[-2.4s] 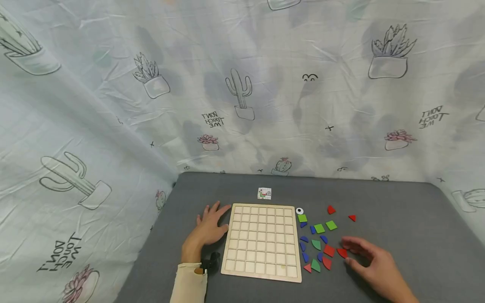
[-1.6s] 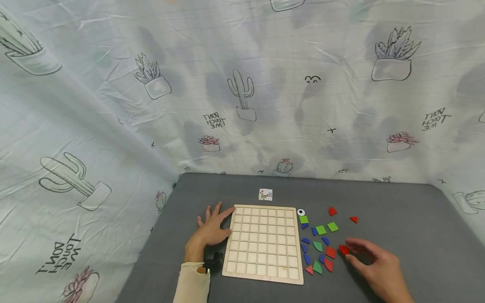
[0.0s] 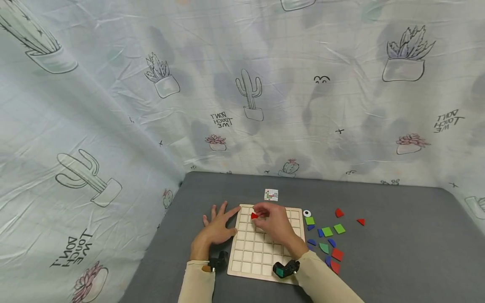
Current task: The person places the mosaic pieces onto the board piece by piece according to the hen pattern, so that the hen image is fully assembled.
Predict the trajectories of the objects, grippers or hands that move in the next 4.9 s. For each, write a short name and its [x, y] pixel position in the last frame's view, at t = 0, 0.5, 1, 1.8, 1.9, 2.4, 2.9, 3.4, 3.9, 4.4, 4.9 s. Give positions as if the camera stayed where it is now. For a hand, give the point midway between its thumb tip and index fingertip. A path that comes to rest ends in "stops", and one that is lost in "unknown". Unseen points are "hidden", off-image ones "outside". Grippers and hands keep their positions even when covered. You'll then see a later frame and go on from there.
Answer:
white eye piece: [307, 213] [307, 213] [307, 213] [307, 213] [307, 213] [307, 213] [307, 213] [307, 213] [308, 210] [307, 209] [296, 212]
right hand: [251, 216] [247, 216] [243, 217] [250, 217] [252, 218] [296, 234] [333, 231] [312, 216] [309, 211] [304, 209] [294, 211]

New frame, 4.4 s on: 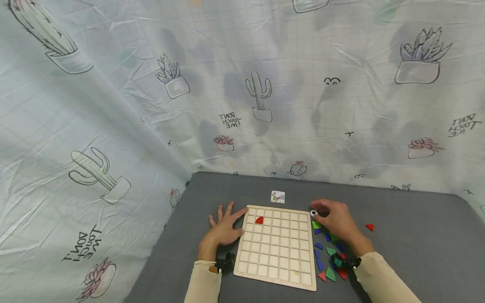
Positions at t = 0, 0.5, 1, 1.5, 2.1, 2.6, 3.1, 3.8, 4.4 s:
white eye piece: [314, 213] [303, 215] [272, 223] [259, 228] stops
right hand: [311, 212] [301, 214] [268, 224] [253, 229] [251, 228] [264, 234] [324, 245] [374, 228] [370, 227]

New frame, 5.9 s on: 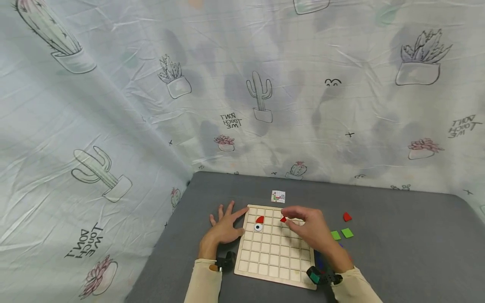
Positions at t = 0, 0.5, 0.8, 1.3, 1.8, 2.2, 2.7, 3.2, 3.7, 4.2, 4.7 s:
small red triangle piece: [283, 220] [256, 224] [250, 226] stops
right hand: [282, 220] [252, 223] [245, 226] [243, 229] [243, 229] [262, 234] [322, 253] [362, 251] [348, 230] [348, 236] [348, 237]

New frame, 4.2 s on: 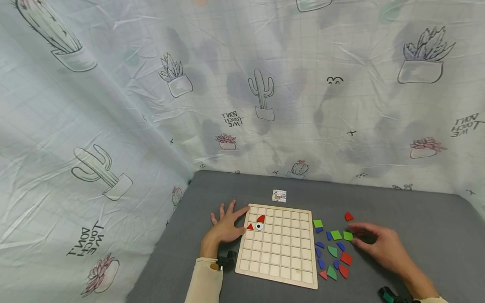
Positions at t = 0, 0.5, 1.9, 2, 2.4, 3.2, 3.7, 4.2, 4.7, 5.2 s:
light green square piece: [348, 236] [347, 236] [291, 231] [285, 229] [267, 238] [260, 238] [258, 235] stops
right hand: [350, 236] [349, 236] [291, 230] [286, 228] [263, 234] [258, 239] [255, 238] [277, 242] [329, 237] [336, 232]

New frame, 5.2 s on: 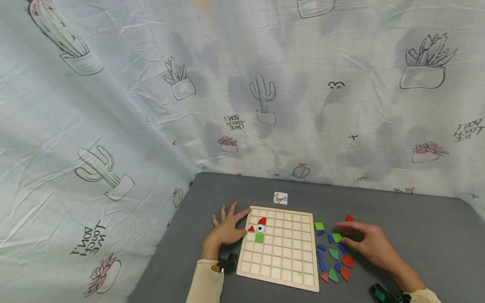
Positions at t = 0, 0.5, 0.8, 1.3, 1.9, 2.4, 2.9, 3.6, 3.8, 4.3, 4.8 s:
light green square piece: [337, 237] [337, 238] [343, 237] [320, 246] [280, 249] [263, 246] [258, 246] stops
right hand: [337, 235] [337, 238] [343, 237] [321, 246] [280, 250] [261, 248] [254, 249] [255, 248] [257, 251] [299, 276] [338, 285]

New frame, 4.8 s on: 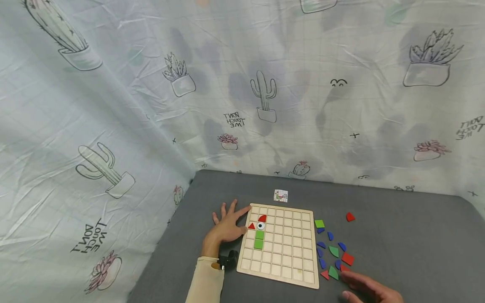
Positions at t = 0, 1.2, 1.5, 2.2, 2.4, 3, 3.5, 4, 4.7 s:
dark green quarter-circle piece: [333, 273] [335, 287] [333, 288] [327, 285] [312, 280] [270, 262] [257, 255] stops
right hand: [339, 282] [338, 294] [331, 290] [322, 287] [309, 281] [267, 266] [251, 259] [250, 257] [256, 256]

